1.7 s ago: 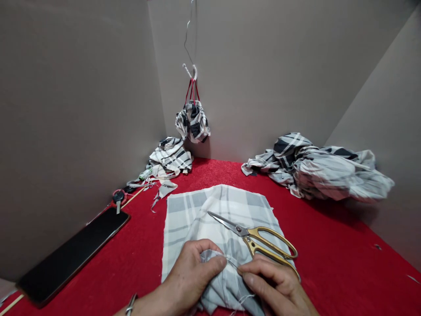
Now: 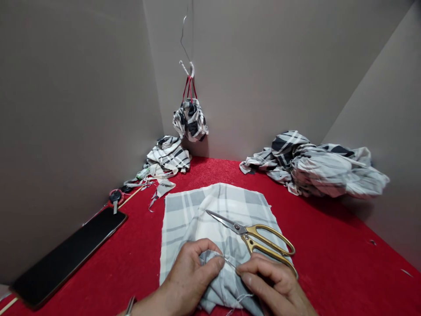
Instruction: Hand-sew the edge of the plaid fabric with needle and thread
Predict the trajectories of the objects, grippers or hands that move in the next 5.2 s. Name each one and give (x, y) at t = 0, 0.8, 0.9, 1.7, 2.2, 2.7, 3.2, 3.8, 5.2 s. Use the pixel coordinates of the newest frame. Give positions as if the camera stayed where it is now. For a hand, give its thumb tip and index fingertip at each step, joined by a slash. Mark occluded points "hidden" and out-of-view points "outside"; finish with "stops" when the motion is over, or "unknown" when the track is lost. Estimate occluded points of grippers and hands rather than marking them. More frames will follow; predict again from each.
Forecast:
gathered gray plaid fabric: (225, 286) (230, 285) (231, 286) (226, 290) (225, 293) (221, 295) (221, 299) (224, 299) (220, 292)
needle with white thread: (232, 266) (233, 265) (233, 266) (231, 271) (231, 273) (232, 275) (234, 279) (239, 283) hidden
left hand: (226, 258)/(222, 263) (219, 263)/(227, 270) (220, 267)/(228, 269) (231, 267)/(228, 269) (230, 265)/(228, 270) (230, 272)/(227, 271) (230, 281)/(230, 279) (236, 285)/(230, 276) outside/(206, 295)
right hand: (246, 273)/(238, 284) (245, 274)/(240, 285) (245, 277)/(240, 286) (247, 280)/(234, 275) (246, 280)/(231, 278) (248, 287)/(234, 283) (251, 292)/(235, 287) (247, 285)/(242, 290) (257, 301)/(248, 304)

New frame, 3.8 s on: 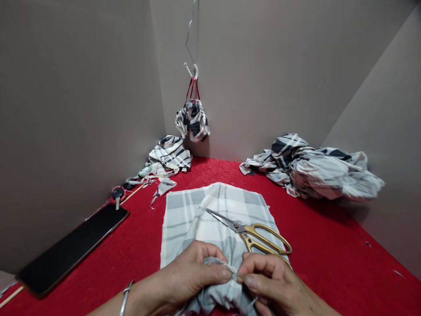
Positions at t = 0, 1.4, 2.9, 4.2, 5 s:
gathered gray plaid fabric: (222, 291) (219, 285) (220, 282) (218, 281) (226, 273)
needle with white thread: (236, 276) hidden (234, 268) (230, 265) hidden
left hand: (234, 278)/(228, 271) (212, 315)/(205, 287) (232, 265)/(230, 265) (231, 260)/(228, 259) (227, 267)/(231, 264)
right hand: (244, 278)/(239, 284) (253, 292)/(245, 296) (245, 273)/(234, 276) (243, 274)/(230, 269) (244, 277)/(233, 250)

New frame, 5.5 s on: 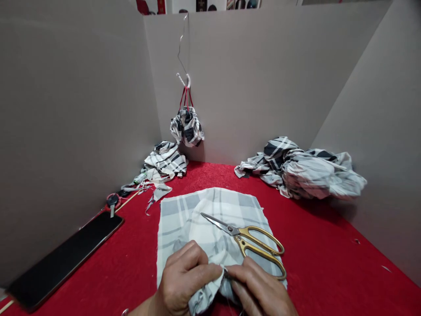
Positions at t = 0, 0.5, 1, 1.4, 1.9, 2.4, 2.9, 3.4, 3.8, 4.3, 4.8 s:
gathered gray plaid fabric: (213, 288) (220, 282) (215, 282) (214, 282) stops
needle with white thread: hidden (229, 268) (231, 272) stops
left hand: (220, 275)/(230, 269) (226, 268)/(223, 263) (224, 262)/(219, 272) (219, 262)/(218, 269) (219, 261)/(218, 267) (219, 266)/(219, 265) (218, 268)/(220, 267) (221, 270)/(221, 269) (216, 263)/(215, 262) (221, 268)/(219, 271) (218, 263)/(217, 269)
right hand: (236, 282)/(222, 273) (237, 279)/(223, 278) (233, 275)/(228, 282) (235, 277)/(227, 279) (237, 282)/(227, 282) (237, 282)/(226, 280) (237, 283)/(227, 279) (235, 280)/(229, 286) stops

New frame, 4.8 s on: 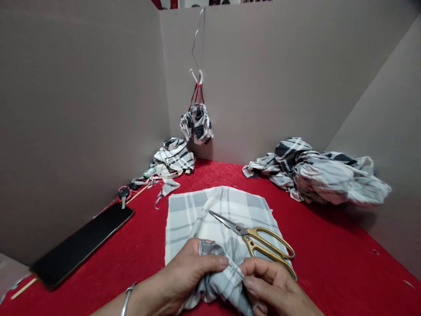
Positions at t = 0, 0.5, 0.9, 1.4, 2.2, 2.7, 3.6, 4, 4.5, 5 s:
left hand: (229, 261)/(227, 267) (230, 260)/(223, 268) (229, 261)/(224, 268) (232, 259)/(224, 261) (229, 259)/(227, 266) (229, 263)/(229, 268) (236, 268)/(229, 272) (230, 255)/(223, 266) (233, 271)/(230, 271) (228, 262)/(227, 267)

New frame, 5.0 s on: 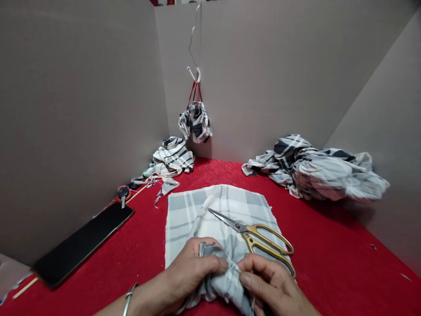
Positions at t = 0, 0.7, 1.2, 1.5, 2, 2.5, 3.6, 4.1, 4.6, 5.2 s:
left hand: (227, 259)/(226, 263) (227, 260)/(223, 265) (228, 264)/(223, 265) (226, 268)/(231, 275) (234, 257)/(231, 261) (230, 259)/(232, 263) (237, 272)/(232, 261) (231, 259)/(228, 266) (229, 263)/(226, 265) (229, 266)/(226, 269)
right hand: (240, 273)/(237, 282) (242, 274)/(237, 284) (242, 269)/(238, 281) (242, 268)/(240, 282) (244, 267)/(244, 283) (244, 267)/(240, 283) (244, 271)/(243, 285) (244, 273)/(240, 287) (244, 278)/(238, 290) (241, 278)/(240, 292)

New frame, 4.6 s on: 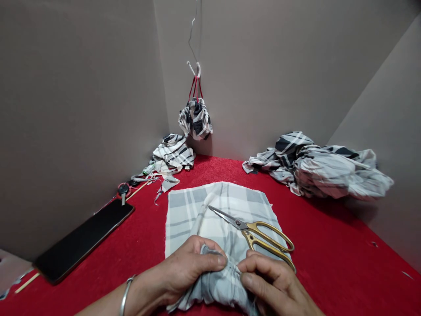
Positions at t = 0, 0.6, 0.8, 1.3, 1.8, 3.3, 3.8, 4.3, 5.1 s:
right hand: (243, 275)/(237, 287) (241, 275)/(239, 289) (241, 274)/(240, 285) (242, 272)/(240, 281) (242, 270)/(237, 277) (243, 269)/(238, 282) (243, 271)/(239, 281) (241, 276)/(241, 277) (242, 272)/(240, 261)

